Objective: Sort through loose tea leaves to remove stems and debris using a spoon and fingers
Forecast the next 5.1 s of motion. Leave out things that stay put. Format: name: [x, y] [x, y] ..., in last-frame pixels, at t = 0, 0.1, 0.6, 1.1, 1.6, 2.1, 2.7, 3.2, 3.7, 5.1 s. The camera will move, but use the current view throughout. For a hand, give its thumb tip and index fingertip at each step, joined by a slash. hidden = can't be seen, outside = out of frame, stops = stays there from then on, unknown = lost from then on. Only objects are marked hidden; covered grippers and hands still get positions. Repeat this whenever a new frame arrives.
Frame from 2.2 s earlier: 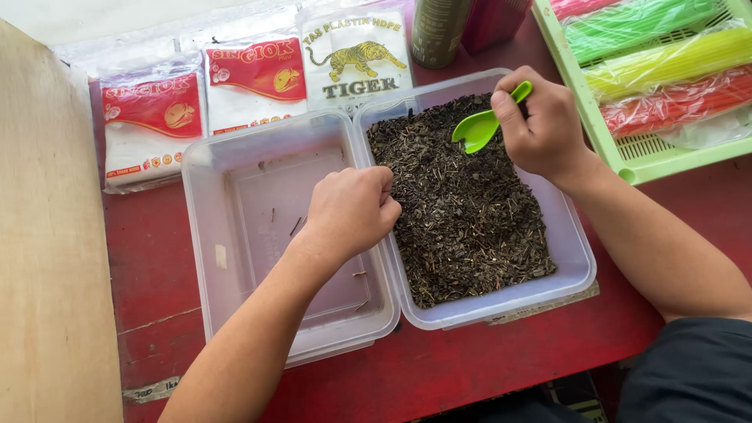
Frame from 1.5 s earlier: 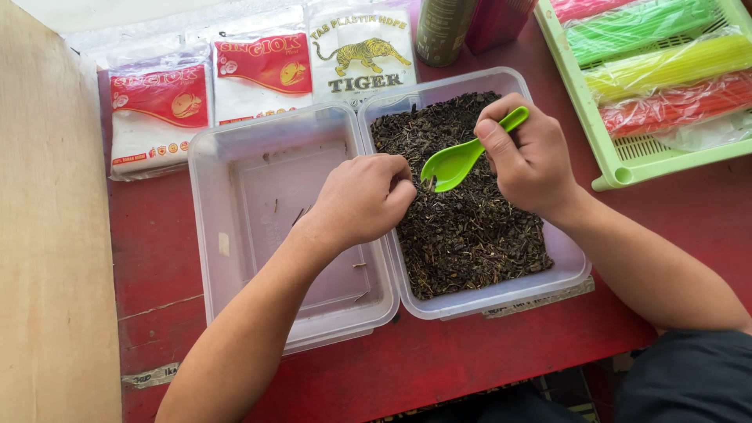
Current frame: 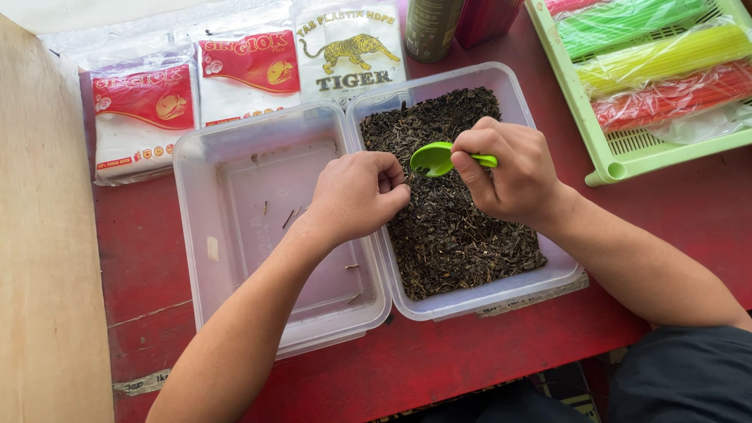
green plastic spoon: [448, 157] [448, 156] [450, 158] [454, 156] [463, 151] [454, 153] [468, 138] [460, 155] [460, 156] [480, 141]
left hand: [403, 191]/[398, 194] [402, 192]/[397, 194] [403, 192]/[400, 193] [402, 188]/[402, 188] [401, 175]/[403, 180] [414, 185]/[404, 188] [399, 178]/[401, 185] [394, 179]/[394, 181] [397, 187]/[394, 181] [380, 170]/[382, 174]
right hand: [456, 151]/[453, 150] [455, 157]/[451, 153] [460, 138]/[456, 144] [468, 121]/[462, 132] [481, 117]/[474, 129] [471, 124]/[464, 134] [490, 128]/[479, 127] [469, 141]/[468, 145] [469, 139]/[469, 145] [501, 122]/[494, 128]

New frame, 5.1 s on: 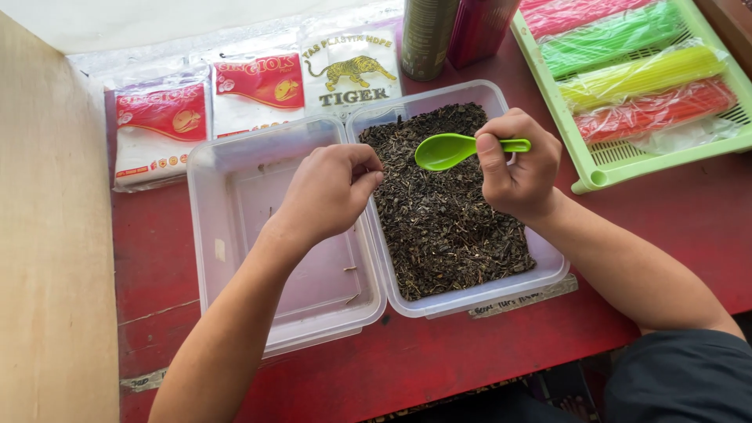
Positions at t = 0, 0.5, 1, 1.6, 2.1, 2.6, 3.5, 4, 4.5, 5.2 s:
green plastic spoon: [465, 148] [463, 150] [462, 151] [452, 147] [428, 183] [441, 158] [429, 154] [458, 168] [461, 133] [469, 139]
left hand: [375, 175]/[378, 180] [318, 194]/[315, 207] [321, 209]/[311, 223] [330, 208]/[317, 224] [374, 205]/[369, 201] [373, 205]/[370, 200] [374, 204]/[368, 201] [373, 204]/[367, 202] [375, 204]/[366, 202] [377, 195]/[367, 192]
right hand: [483, 130]/[478, 137] [481, 132]/[478, 140] [476, 132]/[475, 140] [475, 131]/[458, 135] [431, 163]/[428, 168] [440, 143]/[443, 147] [433, 154]/[428, 154] [463, 153]/[460, 162] [463, 118]/[469, 121] [461, 130]/[466, 132]

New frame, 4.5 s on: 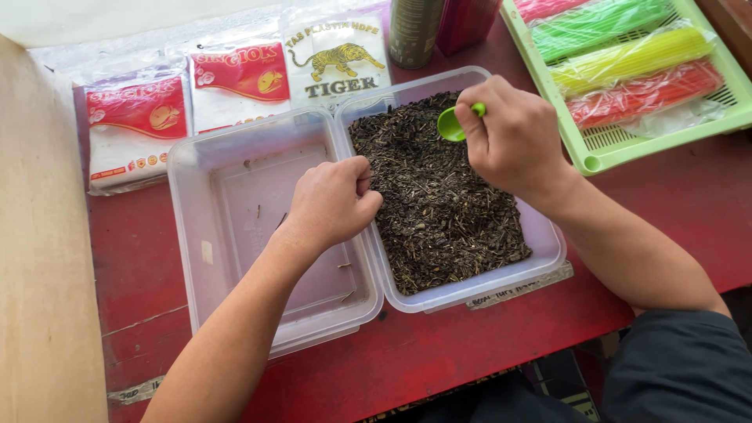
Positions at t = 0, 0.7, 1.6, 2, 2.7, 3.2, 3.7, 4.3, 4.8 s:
green plastic spoon: [456, 121] [464, 127] [455, 157] [459, 146] [456, 141] [457, 187] [460, 131] [457, 128] [461, 150]
right hand: [458, 104]/[463, 107] [455, 118]/[460, 120] [454, 165]/[471, 174] [450, 112]/[458, 128] [458, 106]/[464, 118] [443, 145]/[455, 156] [470, 107]/[475, 118] [466, 99]/[471, 110] [462, 106]/[469, 127]

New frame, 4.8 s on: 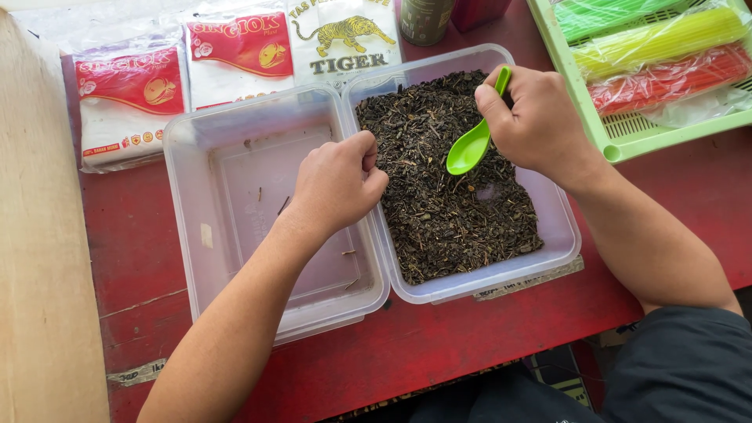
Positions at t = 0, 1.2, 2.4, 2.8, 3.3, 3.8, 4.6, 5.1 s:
green plastic spoon: [477, 135] [449, 131] [428, 130] [452, 117] [452, 114] [465, 132] [455, 134] [482, 107]
thin tea stem: hidden [411, 158] [388, 158] [399, 162] [397, 161] hidden hidden hidden
left hand: [369, 175]/[364, 172] [372, 156]/[379, 178] [380, 164]/[379, 169] [377, 170]/[378, 166] [377, 166]/[382, 166] [347, 162]/[343, 181] [356, 159]/[336, 168] [379, 172]/[364, 180]
right hand: [481, 87]/[487, 111] [459, 94]/[461, 109] [439, 108]/[436, 115] [457, 127]/[455, 120] [469, 117]/[458, 111] [467, 117]/[483, 123] [457, 117]/[467, 116] [504, 93]/[486, 94]

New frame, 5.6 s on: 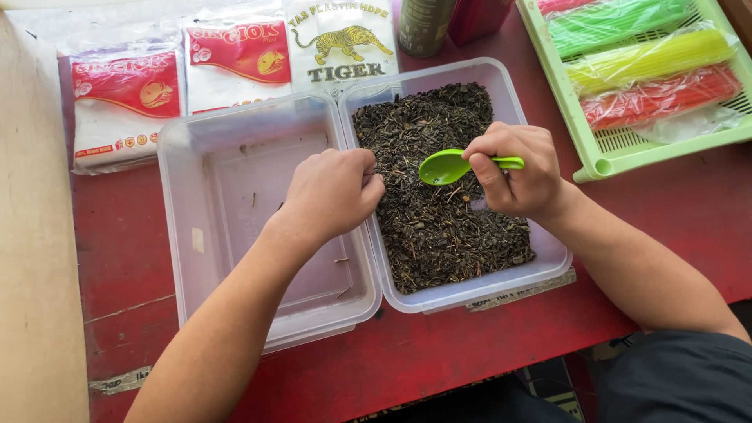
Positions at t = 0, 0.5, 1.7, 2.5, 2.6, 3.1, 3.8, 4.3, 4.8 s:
green plastic spoon: [462, 165] [477, 179] [468, 148] [461, 172] [459, 174] [466, 170] [461, 160] [459, 154] [458, 152]
thin tea stem: hidden hidden hidden hidden hidden [436, 201] [425, 192] [418, 182] [417, 181]
left hand: [376, 179]/[358, 188] [379, 185]/[356, 191] [381, 182]/[356, 191] [379, 183]/[356, 191] [379, 183]/[356, 191] [379, 183]/[356, 191] [383, 181]/[358, 191] [425, 193]/[396, 203] [414, 186]/[398, 198]
right hand: [473, 152]/[466, 156] [478, 136]/[484, 152] [475, 145]/[475, 142] [466, 163]/[465, 167] [462, 164]/[463, 168] [470, 132]/[466, 153] [473, 123]/[463, 143] stops

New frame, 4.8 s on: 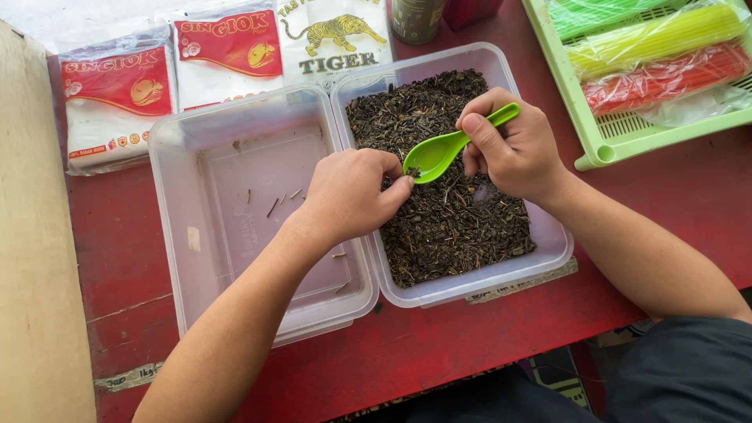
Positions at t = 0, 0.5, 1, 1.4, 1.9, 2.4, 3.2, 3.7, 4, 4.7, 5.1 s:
green plastic spoon: [455, 143] [459, 138] [467, 128] [459, 137] [459, 150] [459, 142] [460, 144] [467, 112] [469, 101] [461, 108] [458, 116]
thin tea stem: [414, 174] [409, 177] [406, 173] [404, 169] [401, 165] [399, 163] [320, 208] hidden hidden hidden hidden
left hand: [411, 179]/[395, 191] [402, 185]/[394, 188] [394, 167]/[396, 181] [394, 173]/[395, 179] [394, 170]/[395, 178] [389, 165]/[395, 174] [305, 194]/[291, 206] [377, 171]/[362, 176] [389, 158]/[373, 176] [390, 163]/[372, 175] [394, 168]/[374, 177]
right hand: [468, 115]/[461, 127] [466, 152]/[461, 141] [484, 150]/[472, 133] [476, 160]/[462, 144] [475, 166]/[466, 153] [475, 154]/[466, 144] [474, 146]/[469, 141] [494, 121]/[474, 102] [483, 98]/[469, 87] [478, 98]/[463, 94] [475, 101]/[464, 102]

